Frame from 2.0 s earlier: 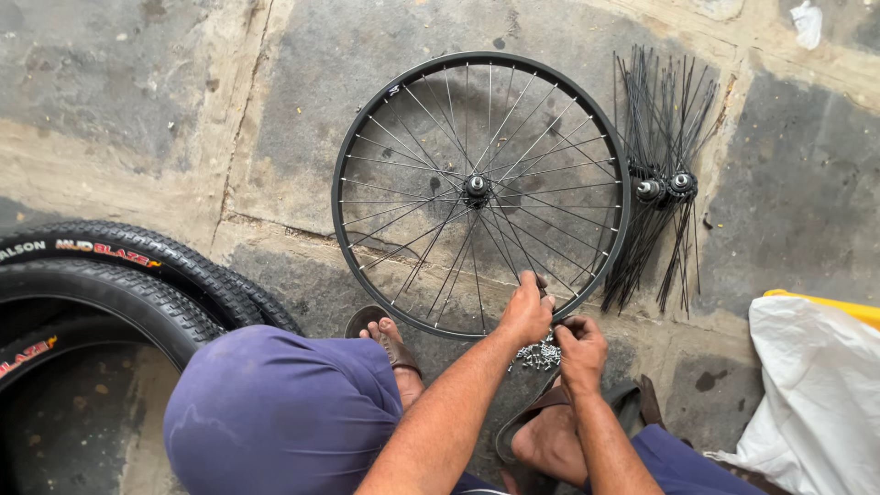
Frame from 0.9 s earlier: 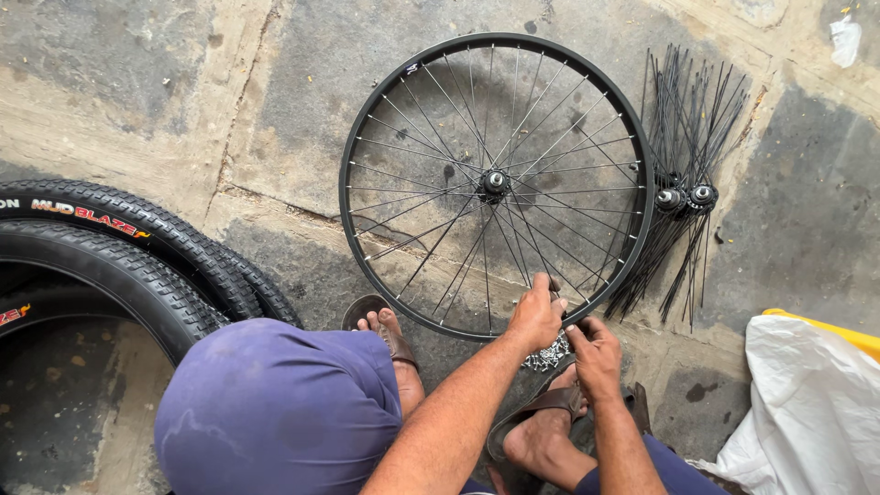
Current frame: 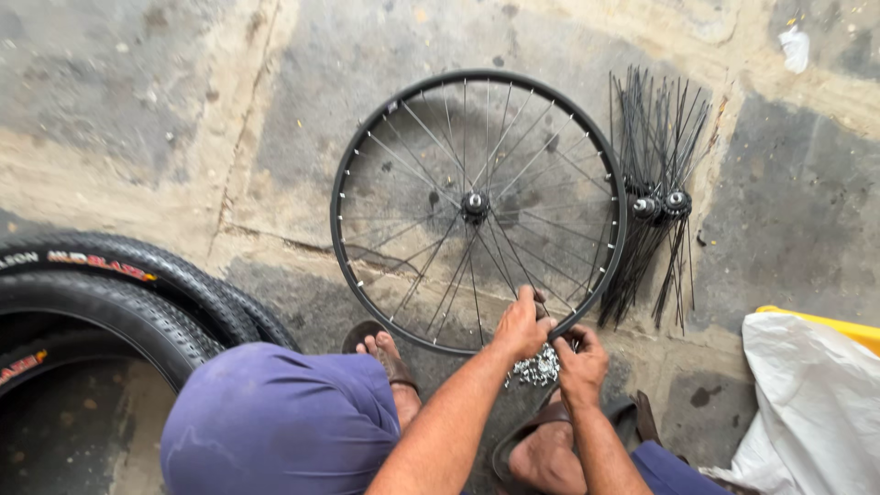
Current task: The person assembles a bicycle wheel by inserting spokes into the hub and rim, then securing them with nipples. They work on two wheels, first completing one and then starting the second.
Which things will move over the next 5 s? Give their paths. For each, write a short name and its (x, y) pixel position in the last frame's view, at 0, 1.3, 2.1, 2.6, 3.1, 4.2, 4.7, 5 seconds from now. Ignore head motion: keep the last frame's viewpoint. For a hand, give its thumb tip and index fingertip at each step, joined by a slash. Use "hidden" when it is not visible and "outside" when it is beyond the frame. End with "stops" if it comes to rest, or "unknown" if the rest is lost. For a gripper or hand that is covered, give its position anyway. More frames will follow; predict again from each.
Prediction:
left hand: (562, 316)/(544, 288) (556, 313)/(536, 285) (551, 313)/(532, 285) (554, 313)/(529, 284) (559, 315)/(542, 283) (549, 313)/(526, 287) stops
right hand: (556, 335)/(562, 326) (541, 328)/(545, 320) (533, 329)/(535, 318) (535, 331)/(537, 322) (537, 332)/(540, 319) stops

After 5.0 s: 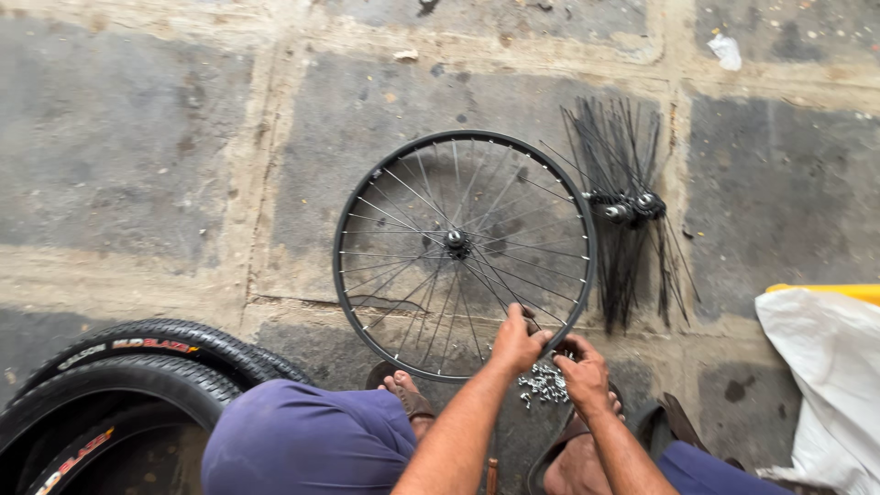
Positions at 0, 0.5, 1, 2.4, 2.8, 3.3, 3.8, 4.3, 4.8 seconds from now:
left hand: (557, 328)/(532, 308) (481, 279)/(470, 276) (488, 269)/(482, 267) (552, 317)/(536, 313) (555, 316)/(538, 314) (553, 318)/(538, 315) (551, 317)/(538, 314) (549, 318)/(537, 317) (557, 316)/(551, 302)
right hand: (556, 357)/(555, 340) (558, 335)/(569, 324) (555, 327)/(564, 316) (563, 347)/(565, 338) (568, 351)/(568, 341) (567, 351)/(567, 343) (564, 350)/(564, 342) stops

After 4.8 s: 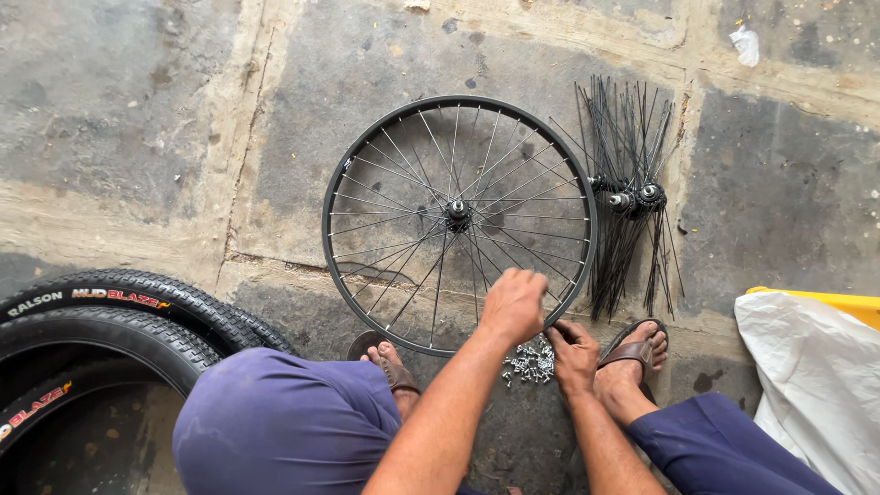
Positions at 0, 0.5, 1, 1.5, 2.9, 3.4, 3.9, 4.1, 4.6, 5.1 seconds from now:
left hand: (550, 300)/(545, 285) (556, 322)/(554, 299) (553, 318)/(559, 302) (548, 317)/(555, 299) (546, 314)/(552, 298) (551, 321)/(554, 305) (548, 320)/(554, 306) (547, 316)/(552, 307) (519, 279)/(500, 254) (505, 302)/(492, 299)
right hand: (548, 327)/(548, 319) (535, 329)/(539, 318) (545, 324)/(543, 312) (541, 321)/(538, 313) (540, 320)/(535, 313) stops

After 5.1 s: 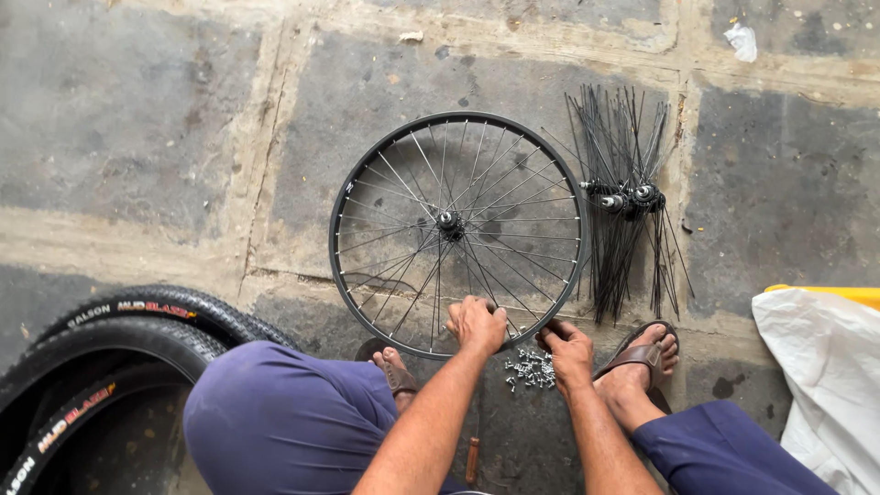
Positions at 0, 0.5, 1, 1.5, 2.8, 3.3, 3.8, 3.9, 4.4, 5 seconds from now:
left hand: (506, 308)/(494, 305) (531, 323)/(521, 318) (544, 298)/(530, 295) (545, 300)/(533, 298) (546, 297)/(537, 294) (533, 301)/(522, 290) (552, 326)/(558, 309) (555, 324)/(556, 306) (549, 319)/(556, 305) (552, 315)/(559, 296)
right hand: (542, 324)/(540, 315) (553, 325)/(553, 316) (562, 340)/(563, 333) (558, 340)/(559, 334) (562, 339)/(565, 328) (563, 339)/(568, 327) (558, 334)/(560, 328) (552, 334)/(557, 325) (551, 332)/(558, 323) (545, 332)/(554, 319)

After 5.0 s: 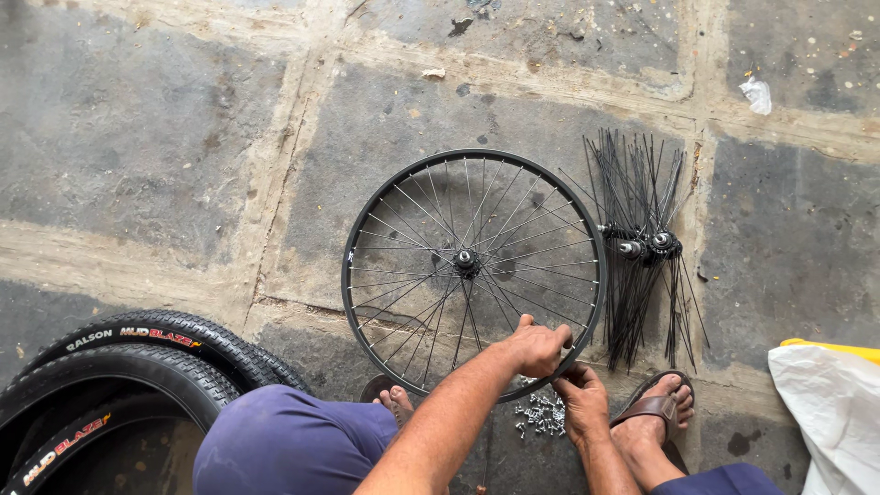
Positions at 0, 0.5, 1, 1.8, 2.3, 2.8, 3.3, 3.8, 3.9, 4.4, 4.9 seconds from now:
left hand: (565, 360)/(572, 340) (563, 357)/(576, 340) (561, 361)/(578, 341) (557, 362)/(572, 348) (563, 362)/(574, 346) (563, 363)/(575, 345) (561, 362)/(576, 348) (485, 301)/(467, 276) (486, 303)/(472, 293) (505, 278)/(499, 272) (487, 343)/(463, 292)
right hand: (555, 373)/(563, 360) (560, 374)/(567, 363) (559, 389)/(558, 373) (561, 379)/(558, 370) (564, 377)/(560, 367) (563, 375)/(560, 367) (563, 373)/(560, 365) (558, 363)/(555, 354) (558, 362)/(555, 353) (556, 362)/(553, 352) (552, 354)/(552, 343)

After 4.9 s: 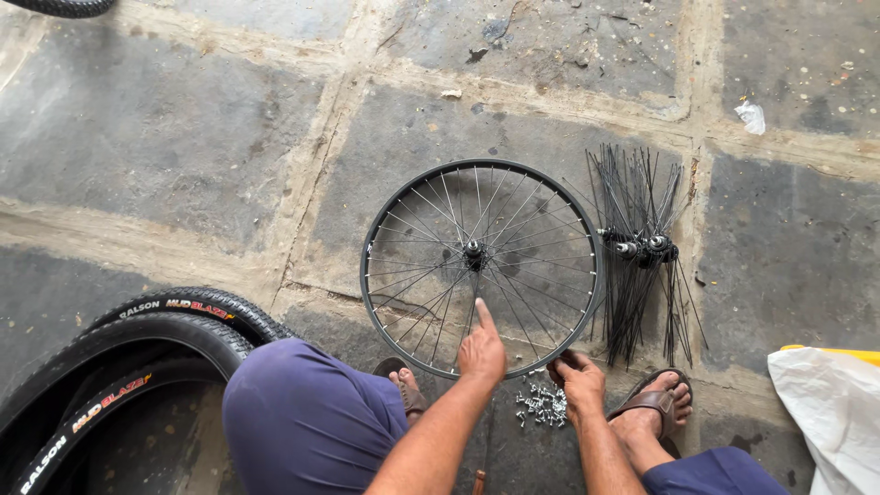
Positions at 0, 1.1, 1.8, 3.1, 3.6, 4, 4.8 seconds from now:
left hand: (491, 335)/(470, 286) (556, 338)/(548, 340) (556, 339)/(548, 340) (556, 337)/(549, 335) (556, 361)/(565, 347) (563, 359)/(563, 336) (551, 349)/(561, 335)
right hand: (555, 354)/(556, 344) (576, 379)/(589, 371) (574, 380)/(585, 372) (574, 379)/(578, 371) (569, 370)/(574, 362) (554, 367)/(567, 353) (546, 362)/(565, 339)

